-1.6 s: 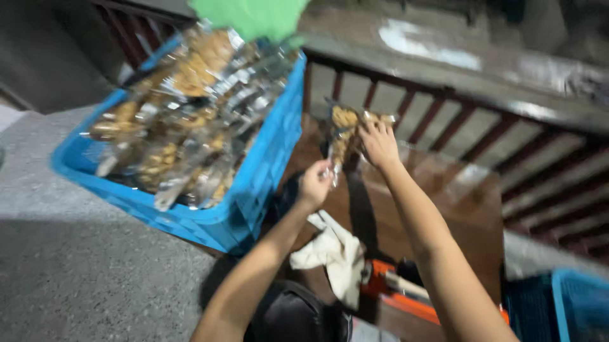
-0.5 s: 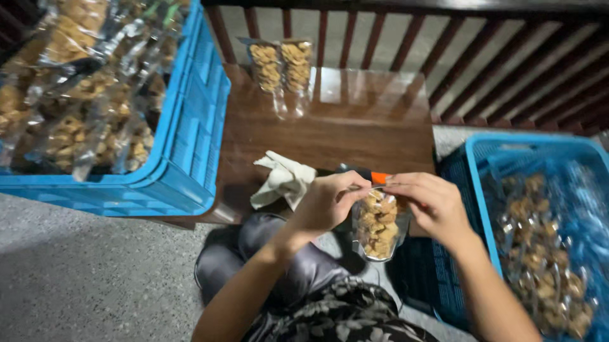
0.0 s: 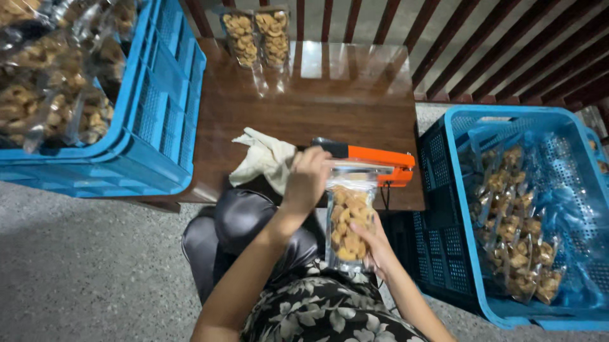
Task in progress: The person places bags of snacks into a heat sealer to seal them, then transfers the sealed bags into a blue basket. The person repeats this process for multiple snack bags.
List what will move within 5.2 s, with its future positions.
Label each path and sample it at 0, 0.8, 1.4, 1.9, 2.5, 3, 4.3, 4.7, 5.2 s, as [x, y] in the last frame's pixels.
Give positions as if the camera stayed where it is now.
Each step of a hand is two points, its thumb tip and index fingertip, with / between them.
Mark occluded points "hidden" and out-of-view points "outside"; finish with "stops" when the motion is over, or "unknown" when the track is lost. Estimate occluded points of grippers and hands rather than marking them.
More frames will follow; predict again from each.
clear bag of snacks: [350, 220] [349, 204] [353, 205] [352, 207] [352, 206] [352, 207] [353, 208] [368, 221] [396, 208]
left hand: [332, 165]/[330, 157] [319, 159]/[314, 149] [316, 162]/[313, 157] [315, 164]/[310, 149] [315, 164]/[306, 155] [315, 163]/[307, 156] [319, 159]/[312, 141] [331, 173]/[338, 160] [373, 185]/[357, 148]
right hand: [354, 227]/[359, 209] [354, 195]/[350, 189] [358, 199]/[356, 192] [356, 201]/[356, 191] [356, 202]/[352, 194] [356, 204]/[353, 196] [359, 206]/[355, 198] [377, 225]/[370, 207] [395, 230]/[403, 197]

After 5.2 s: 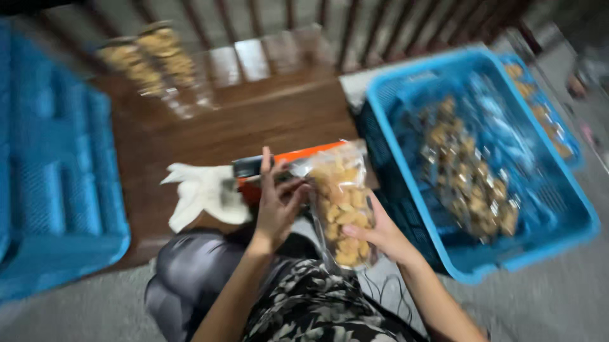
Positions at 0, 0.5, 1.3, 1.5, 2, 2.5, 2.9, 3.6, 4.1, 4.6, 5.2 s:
clear bag of snacks: [341, 207] [506, 214] [403, 135] [396, 125] [399, 128] [484, 206] [485, 223] [442, 224] [432, 228] [428, 217] hidden
left hand: [310, 191]/[284, 156] [481, 215]/[489, 187] [345, 175]/[347, 165] [333, 182]/[334, 175] [321, 191]/[325, 187] [307, 186]/[309, 184] [324, 197]/[327, 195] [317, 200]/[321, 198] [322, 200]/[326, 198] [323, 203]/[327, 200] [256, 138]/[256, 129]
right hand: [345, 230]/[348, 190] [495, 240]/[509, 172] [393, 143]/[406, 126] [376, 117]/[382, 113] [384, 119]/[391, 118] [496, 204]/[521, 192] [498, 216]/[516, 208] [446, 221]/[462, 226] [398, 231]/[392, 239] [384, 219]/[380, 225] [331, 121]/[326, 115]

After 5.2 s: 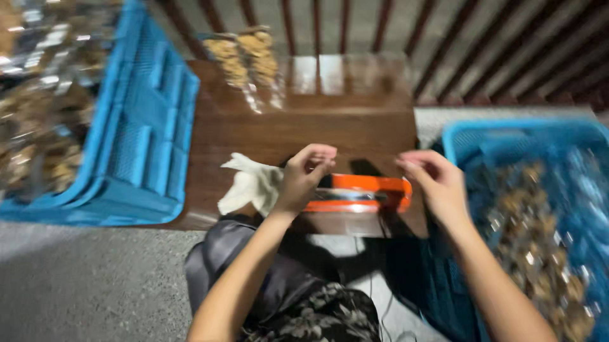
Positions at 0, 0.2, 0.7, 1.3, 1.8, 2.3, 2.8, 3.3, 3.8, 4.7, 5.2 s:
clear bag of snacks: [261, 57] [261, 57] [256, 60] [290, 147] [336, 242] [340, 238] [344, 234] [343, 235] [343, 236] [343, 238] [343, 243]
left hand: [328, 162]/[331, 153] [291, 116]/[293, 107] [250, 96]/[250, 87] [267, 115]/[264, 104] [315, 190]/[315, 173] [315, 201]/[320, 181] [305, 209]/[314, 185] [305, 207]/[314, 185] [305, 207]/[314, 185] [305, 206]/[312, 184] [311, 197]/[314, 182]
right hand: [410, 167]/[405, 159] [300, 108]/[298, 103] [264, 42]/[260, 29] [325, 110]/[337, 69] [339, 245]/[346, 224] [345, 240]/[351, 225] [345, 238]/[354, 225] [345, 238]/[355, 225] [345, 239]/[356, 224] [345, 241]/[354, 223] [349, 247]/[350, 228]

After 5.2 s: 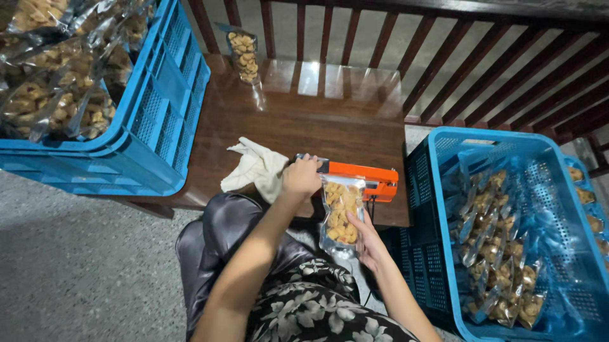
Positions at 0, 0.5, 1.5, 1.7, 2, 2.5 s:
clear bag of snacks: [342, 215] [366, 213] [475, 165] [469, 162] [466, 170] hidden
left hand: [315, 171]/[318, 158] [370, 215]/[359, 190] [468, 175]/[469, 170] [452, 183]/[453, 175] [444, 167]/[445, 162] [348, 100]/[350, 95]
right hand: [349, 214]/[349, 201] [376, 228]/[383, 205] [469, 169]/[478, 160] [458, 168]/[465, 166] [459, 162]/[472, 161] [361, 85]/[358, 81]

